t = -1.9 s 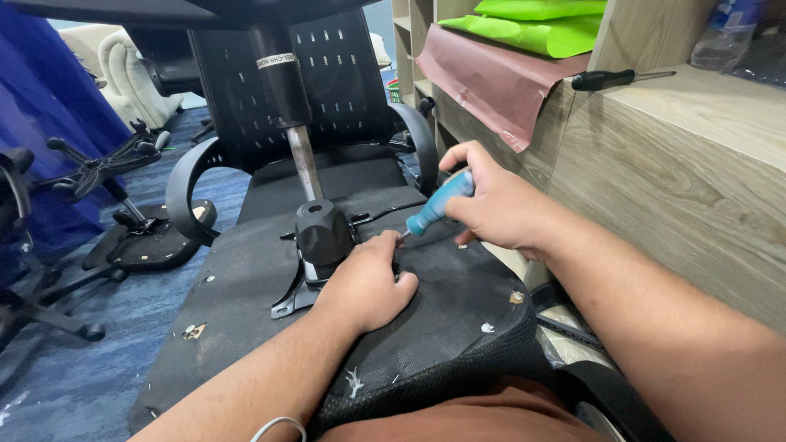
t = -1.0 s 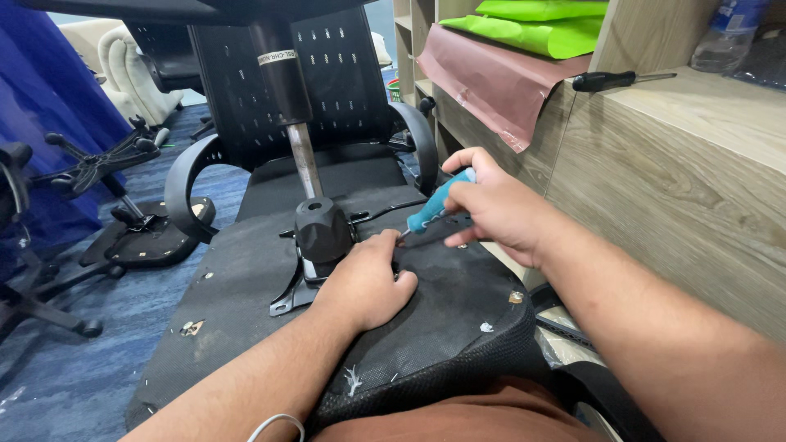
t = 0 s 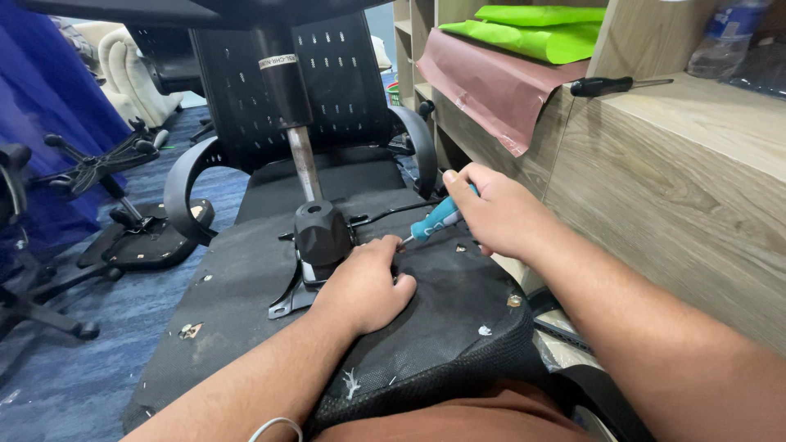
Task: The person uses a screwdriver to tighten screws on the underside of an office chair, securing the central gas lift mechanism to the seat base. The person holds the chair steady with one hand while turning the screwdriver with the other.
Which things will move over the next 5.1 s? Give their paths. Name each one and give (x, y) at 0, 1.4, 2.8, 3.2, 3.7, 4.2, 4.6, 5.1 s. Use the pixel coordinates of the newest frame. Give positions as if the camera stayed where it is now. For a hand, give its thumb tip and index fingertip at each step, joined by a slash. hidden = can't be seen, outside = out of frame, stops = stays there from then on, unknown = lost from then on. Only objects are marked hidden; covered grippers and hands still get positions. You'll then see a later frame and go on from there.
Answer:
teal-handled screwdriver: (435, 220) (431, 212) (434, 216) (431, 214) (430, 212) (427, 206) (432, 210) (434, 209)
right hand: (450, 186)/(456, 203) (443, 194)/(438, 172) (448, 198)/(448, 174) (447, 199)/(445, 173) (442, 208)/(440, 179) (434, 165)/(444, 170) (432, 174)/(445, 167) (450, 178)/(451, 189)

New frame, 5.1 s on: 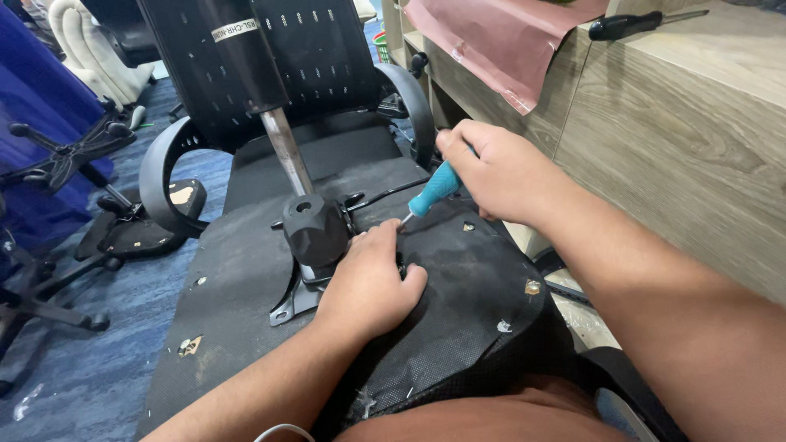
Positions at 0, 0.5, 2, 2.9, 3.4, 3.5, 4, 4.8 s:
right hand: (448, 155)/(450, 166) (431, 155)/(436, 151) (427, 166)/(428, 145) (433, 160)/(438, 128) (429, 155)/(434, 139) (429, 155)/(425, 133) (432, 144)/(446, 148) (426, 147)/(441, 145)

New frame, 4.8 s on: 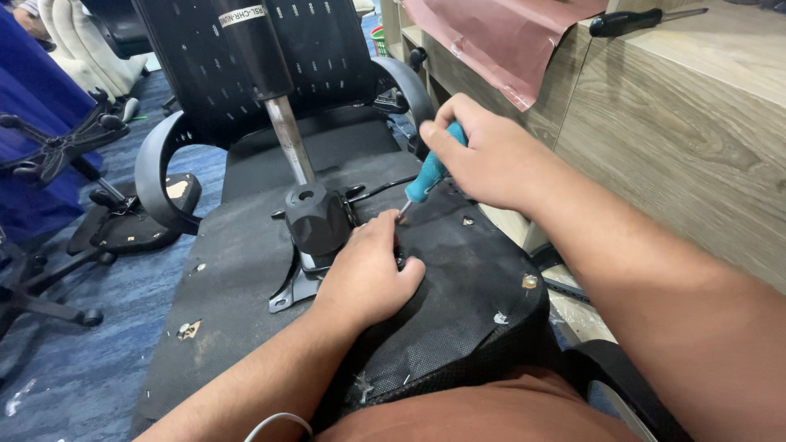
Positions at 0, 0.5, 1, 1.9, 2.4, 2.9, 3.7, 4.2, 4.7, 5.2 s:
right hand: (431, 137)/(445, 135) (431, 136)/(445, 144) (439, 156)/(436, 123) (437, 143)/(432, 124) (433, 155)/(443, 135) (443, 138)/(451, 148) (446, 146)/(457, 150) (444, 169)/(438, 134) (441, 153)/(431, 127) (445, 160)/(449, 126)

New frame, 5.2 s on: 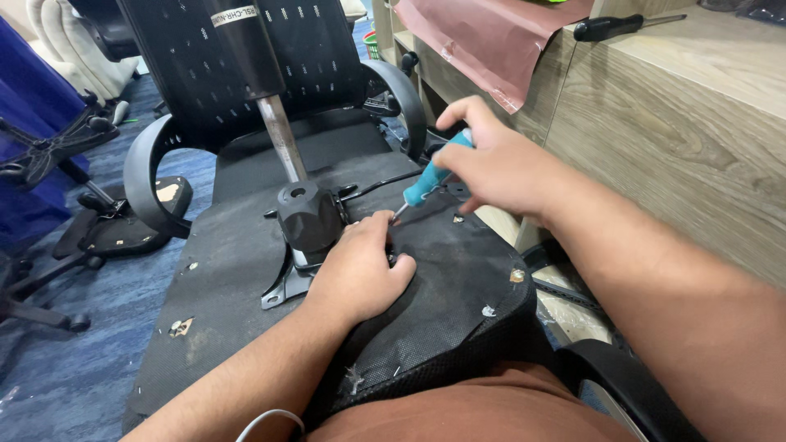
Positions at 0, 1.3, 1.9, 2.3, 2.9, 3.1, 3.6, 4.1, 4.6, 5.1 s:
right hand: (436, 160)/(439, 127) (432, 134)/(437, 137) (437, 161)/(437, 125) (426, 158)/(423, 123) (425, 134)/(435, 144) (429, 157)/(421, 129) (430, 153)/(425, 135) (428, 139)/(436, 152) (432, 150)/(434, 146) (423, 166)/(424, 120)

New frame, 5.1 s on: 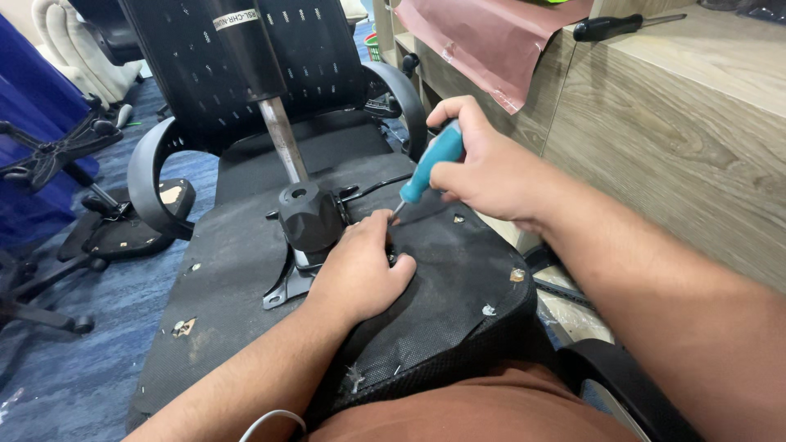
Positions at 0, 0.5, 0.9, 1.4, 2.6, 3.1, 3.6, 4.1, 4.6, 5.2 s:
right hand: (424, 167)/(426, 122) (430, 165)/(427, 123) (430, 167)/(429, 126) (426, 167)/(436, 125) (429, 154)/(425, 116) (433, 145)/(441, 141) (432, 151)/(438, 151) (441, 166)/(431, 132) (437, 165)/(427, 140) (431, 164)/(420, 126)

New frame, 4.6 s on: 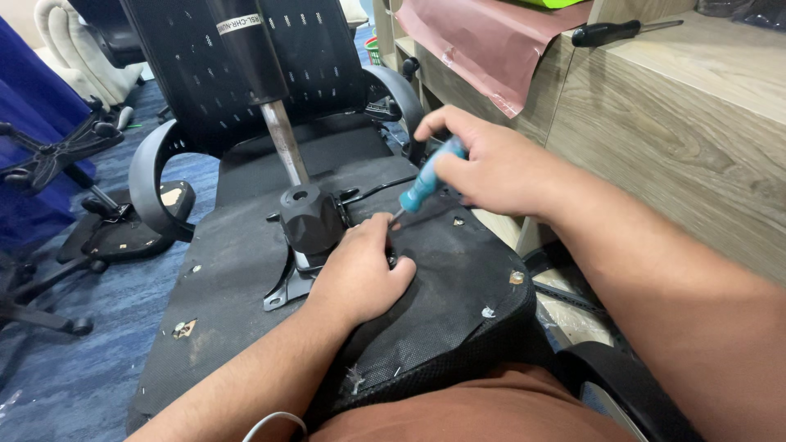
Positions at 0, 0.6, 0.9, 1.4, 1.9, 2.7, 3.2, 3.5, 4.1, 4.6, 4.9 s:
teal-handled screwdriver: (422, 185) (420, 183) (423, 188) (389, 184) (331, 181) (204, 190) (210, 203) (212, 205) (186, 221) (189, 251) (188, 262)
left hand: (406, 261)/(391, 225) (405, 261)/(391, 225) (404, 262)/(391, 227) (392, 221)/(390, 195) (343, 200)/(320, 171) (230, 191)/(204, 192) (222, 202)/(210, 208) (227, 200)/(204, 204) (202, 208)/(105, 185) (136, 220)/(103, 232) (100, 252)/(113, 236)
right hand: (438, 167)/(427, 143) (431, 166)/(421, 129) (423, 144)/(430, 148) (393, 170)/(369, 136) (372, 167)/(383, 97) (359, 261)/(354, 247) (360, 263)/(355, 255) stops

